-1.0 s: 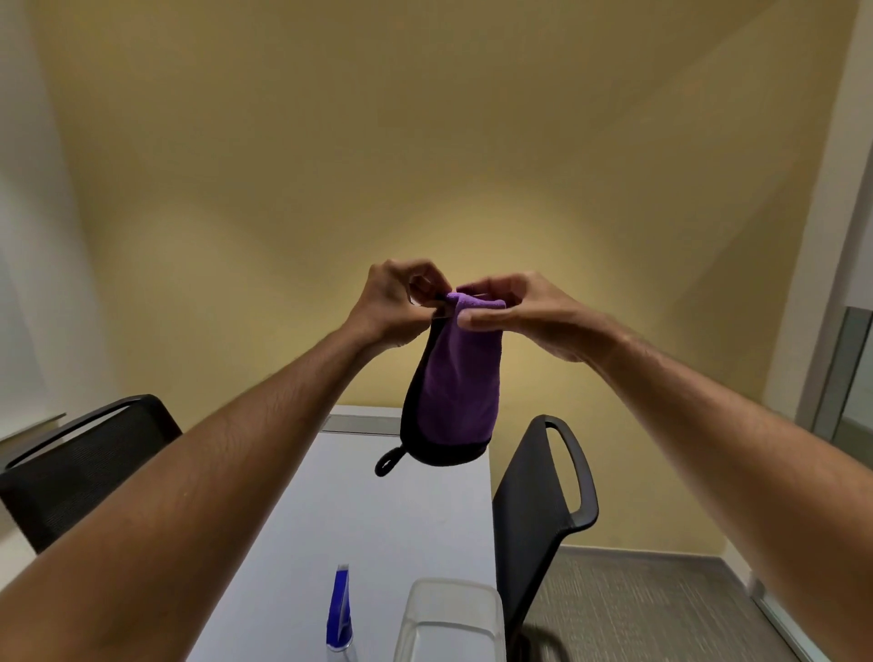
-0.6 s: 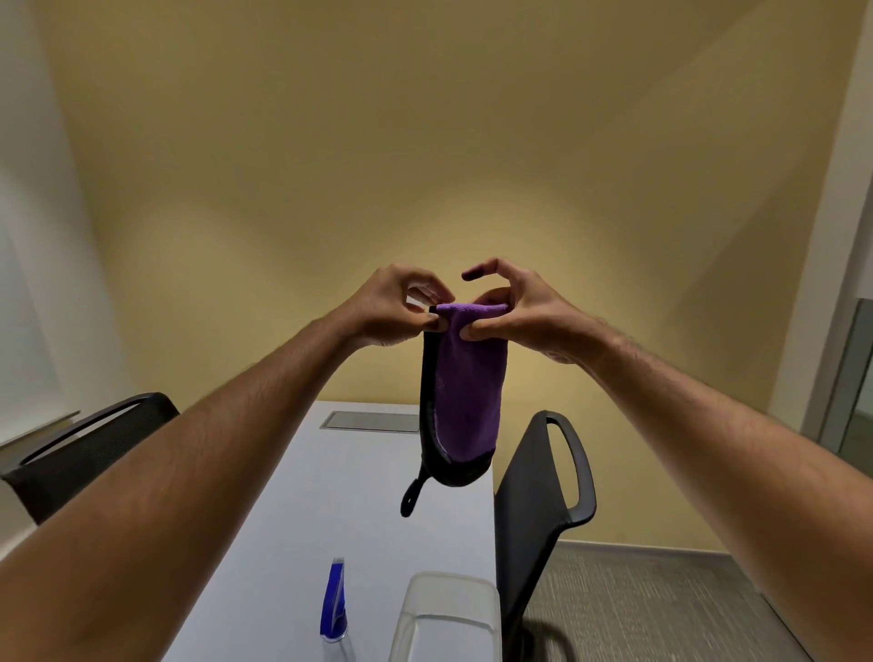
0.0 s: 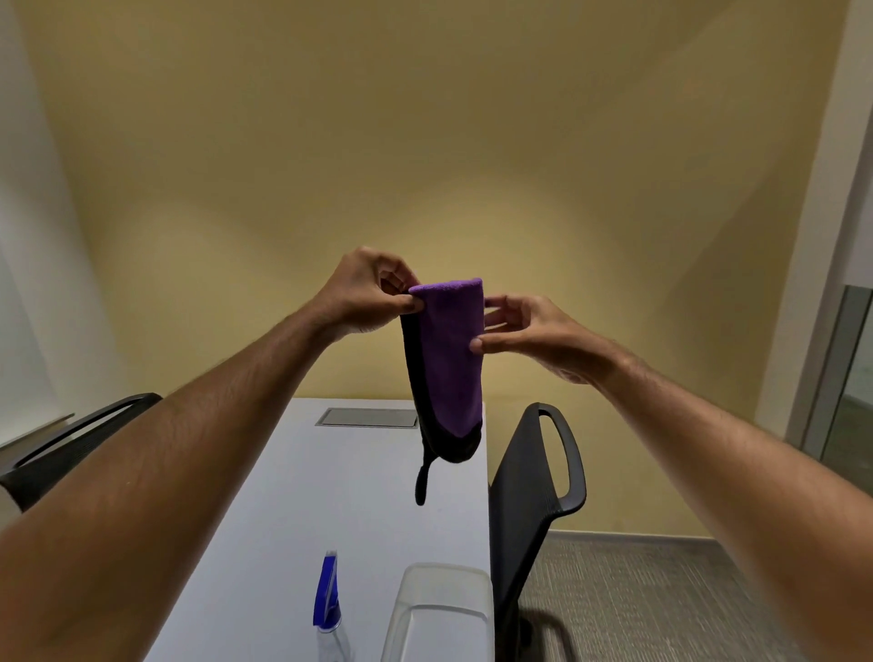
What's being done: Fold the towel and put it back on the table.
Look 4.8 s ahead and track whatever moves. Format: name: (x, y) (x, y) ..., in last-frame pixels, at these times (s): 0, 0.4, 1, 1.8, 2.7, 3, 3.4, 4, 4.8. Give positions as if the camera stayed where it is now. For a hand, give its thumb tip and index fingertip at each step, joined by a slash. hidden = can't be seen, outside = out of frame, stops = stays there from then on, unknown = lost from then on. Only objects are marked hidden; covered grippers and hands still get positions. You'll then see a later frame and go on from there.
purple towel with black trim: (446, 369) (441, 339) (430, 361) (428, 424) (430, 505) (440, 529) (445, 578) (446, 598) (443, 590)
left hand: (415, 305)/(418, 296) (405, 283)/(404, 272) (368, 322)/(371, 309) (382, 398)/(393, 383) (402, 487)/(399, 483) (418, 515)/(409, 513) (427, 563)/(416, 564) (419, 580)/(418, 579) (439, 579)/(419, 528)
right hand: (476, 354)/(471, 314) (469, 395)/(463, 365) (476, 390)/(474, 378) (480, 410)/(473, 400) (462, 493)/(472, 491) (463, 518)/(476, 519) (465, 569)/(475, 572) (474, 582)/(479, 585) (449, 572)/(478, 526)

